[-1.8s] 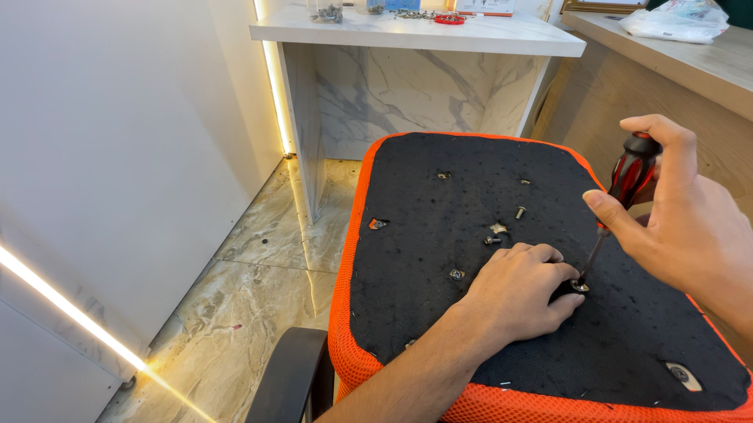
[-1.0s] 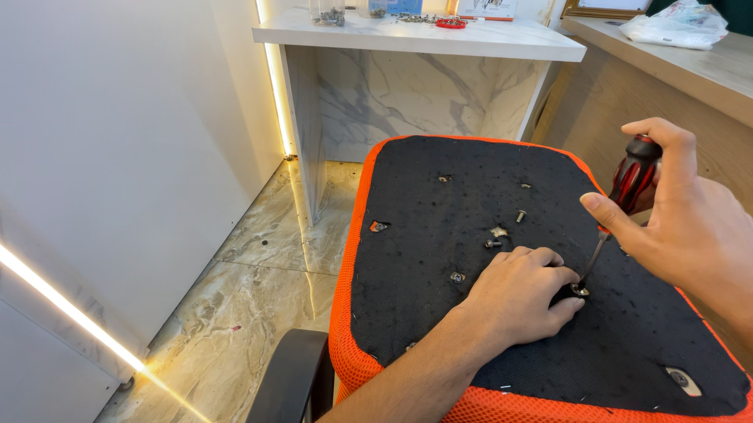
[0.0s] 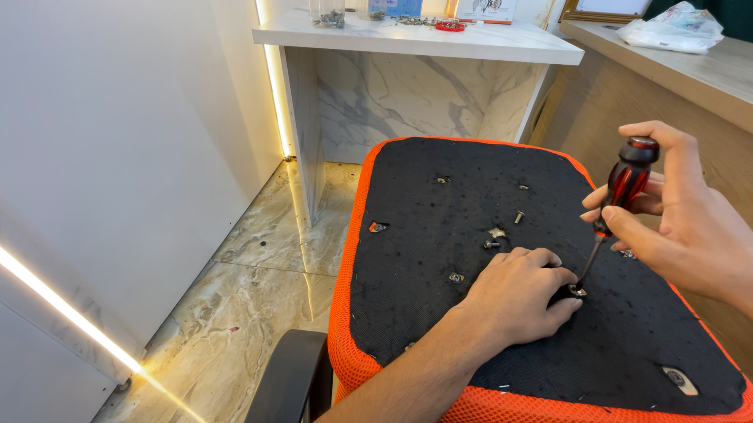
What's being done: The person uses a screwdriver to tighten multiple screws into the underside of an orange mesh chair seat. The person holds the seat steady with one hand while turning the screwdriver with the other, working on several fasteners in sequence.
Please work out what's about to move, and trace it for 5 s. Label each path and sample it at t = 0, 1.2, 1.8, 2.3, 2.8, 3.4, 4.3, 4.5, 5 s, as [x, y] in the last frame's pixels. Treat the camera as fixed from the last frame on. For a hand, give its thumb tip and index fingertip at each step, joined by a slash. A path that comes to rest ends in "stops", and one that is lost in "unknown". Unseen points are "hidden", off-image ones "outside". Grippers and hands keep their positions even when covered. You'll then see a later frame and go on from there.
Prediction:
red and black screwdriver: [618, 197] [636, 204] [617, 202] [616, 199] [618, 199] [621, 206] [614, 204] [630, 205] [618, 208]
right hand: [594, 202]/[620, 125] [616, 207]/[645, 125] [592, 222]/[633, 142] [599, 214]/[642, 144] [596, 205]/[618, 127] [596, 220]/[638, 146] [594, 226]/[640, 153] [613, 211]/[638, 128] [596, 226]/[634, 148]

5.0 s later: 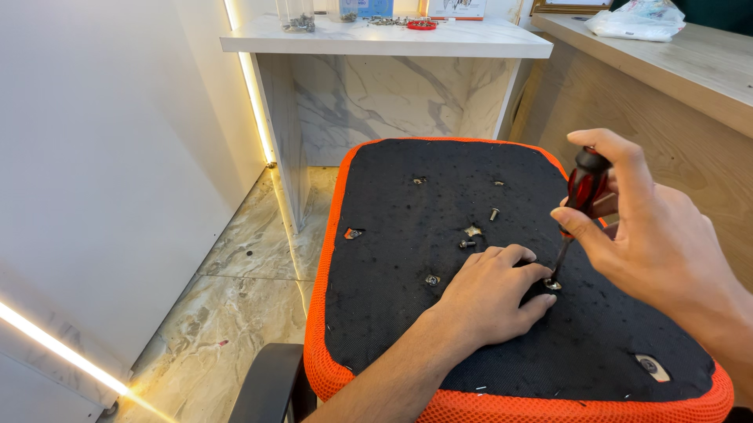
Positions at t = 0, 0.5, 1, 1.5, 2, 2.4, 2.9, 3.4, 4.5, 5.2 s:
red and black screwdriver: [579, 200] [574, 201] [596, 195] [596, 193] [584, 194] [588, 192] [587, 192] [572, 201] [591, 192] [583, 193]
left hand: [550, 304]/[545, 275] [551, 305]/[544, 275] [552, 306]/[546, 277] [551, 306]/[545, 276] [550, 305]/[543, 276] [551, 303]/[544, 275] [551, 304]/[544, 274] [551, 304]/[544, 274] [551, 305]/[545, 274] [421, 236]/[364, 191]
right hand: [560, 218]/[590, 140] [548, 222]/[584, 142] [577, 206]/[621, 133] [585, 198]/[601, 122] [561, 217]/[587, 121] [577, 199]/[598, 120] [573, 216]/[618, 140] [551, 215]/[582, 134] [573, 207]/[618, 128] [571, 212]/[607, 135]

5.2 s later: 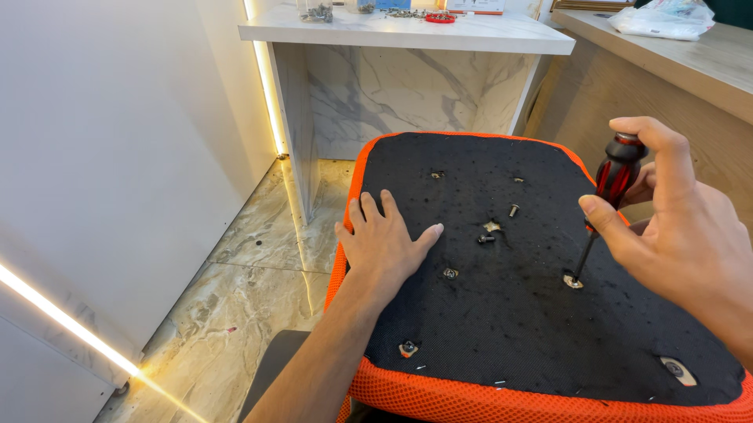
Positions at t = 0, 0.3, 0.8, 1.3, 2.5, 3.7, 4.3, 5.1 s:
red and black screwdriver: [609, 192] [610, 191] [606, 190] [618, 190] [620, 189] [629, 186] [583, 187] [599, 181]
orange mesh chair seat with black underside: [504, 256] [503, 256] [490, 248] [499, 251] stops
left hand: [437, 231]/[382, 184] [410, 221]/[348, 212] [392, 210]/[351, 198] [389, 208]/[345, 203] [580, 329]/[578, 298] [571, 317]/[532, 261] [572, 318]/[535, 260] [570, 318]/[538, 264]
right hand: [596, 211]/[639, 132] [602, 200]/[628, 125] [603, 198]/[628, 121] [603, 192]/[651, 118] [596, 193]/[654, 114] [609, 189]/[656, 111] [564, 208]/[595, 132] [579, 190]/[623, 118]

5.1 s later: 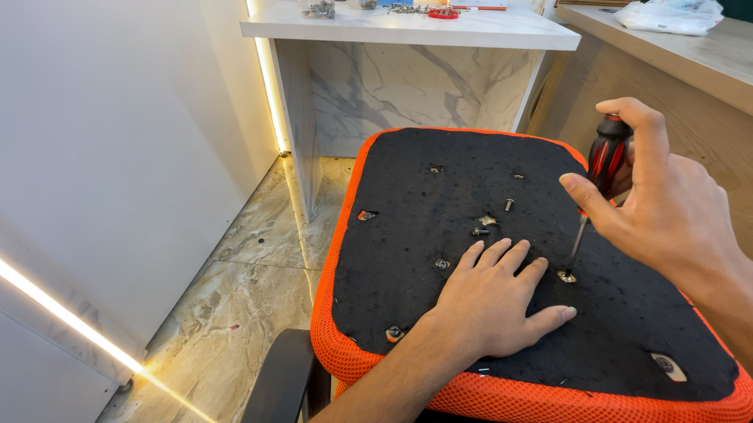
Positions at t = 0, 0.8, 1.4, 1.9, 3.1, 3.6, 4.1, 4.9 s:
red and black screwdriver: [598, 179] [628, 188] [610, 183] [615, 183] [606, 186] [622, 181] [605, 192] [482, 185]
left hand: [569, 315]/[537, 261] [569, 317]/[543, 264] [568, 317]/[543, 264] [568, 317]/[542, 263] [569, 319]/[553, 274] [581, 312]/[561, 277] [462, 266]/[465, 248] [428, 271]/[438, 257]
right hand: [577, 188]/[622, 116] [613, 195]/[674, 131] [592, 192]/[622, 101] [592, 205]/[652, 126] [582, 198]/[640, 120] [619, 176]/[656, 114] [606, 180]/[661, 128] [471, 185]/[513, 113]

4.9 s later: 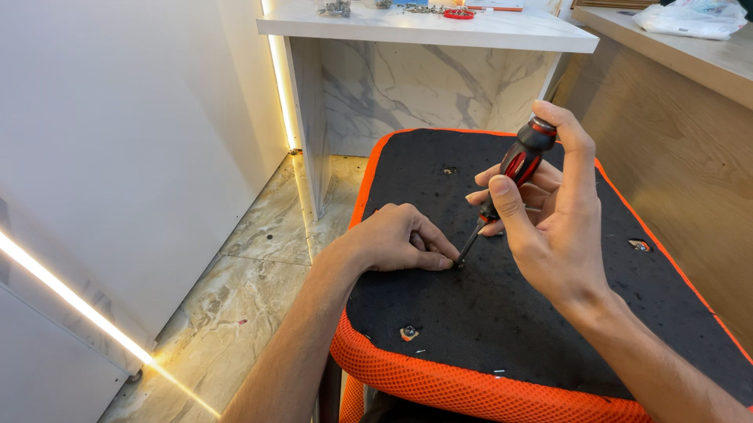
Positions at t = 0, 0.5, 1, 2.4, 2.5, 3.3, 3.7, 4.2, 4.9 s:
red and black screwdriver: [506, 182] [512, 186] [491, 173] [546, 205] [551, 209] [527, 182] [517, 179] [499, 172] [520, 181]
left hand: [445, 269]/[455, 256] [446, 268]/[455, 253] [451, 268]/[454, 254] [465, 274]/[472, 258] [465, 274]/[471, 258] [463, 269]/[468, 253] [462, 274]/[460, 258] stops
right hand: [495, 182]/[542, 110] [497, 185]/[551, 116] [473, 190]/[517, 100] [578, 183]/[537, 190] [598, 186]/[553, 189] [503, 193]/[513, 167] [501, 197]/[502, 164] [490, 194]/[475, 178] [510, 188]/[478, 186]

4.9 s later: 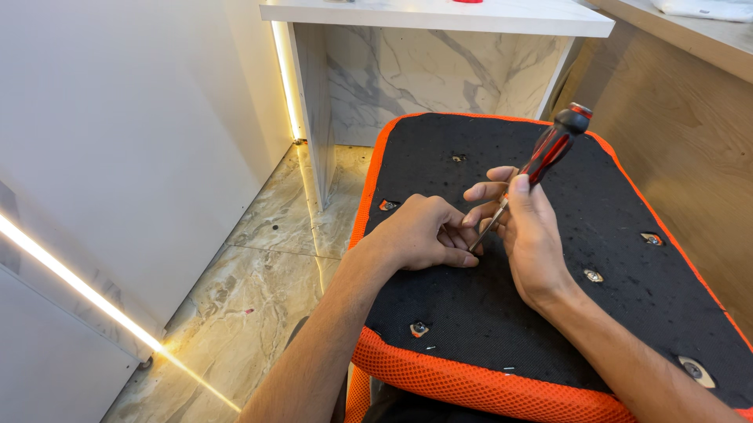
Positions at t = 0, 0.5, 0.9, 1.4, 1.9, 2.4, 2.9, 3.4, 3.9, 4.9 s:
red and black screwdriver: [533, 170] [531, 172] [522, 167] [533, 175] [543, 178] [537, 180] [533, 169] [515, 168] [517, 179] [523, 174]
left hand: [471, 265]/[470, 249] [472, 266]/[473, 249] [470, 267]/[473, 249] [470, 267]/[475, 249] [470, 266]/[473, 248] [470, 267]/[475, 249] [469, 264]/[472, 248] [470, 266]/[475, 249] [462, 268]/[462, 252] [452, 259]/[467, 241]
right hand: [523, 178]/[489, 176] [540, 172]/[490, 174] [508, 175]/[488, 171] [505, 178]/[493, 182] [523, 181]/[504, 191] [541, 189]/[507, 174] [527, 186]/[491, 174] [501, 191]/[478, 180] [502, 192]/[479, 178] [506, 178]/[493, 186]

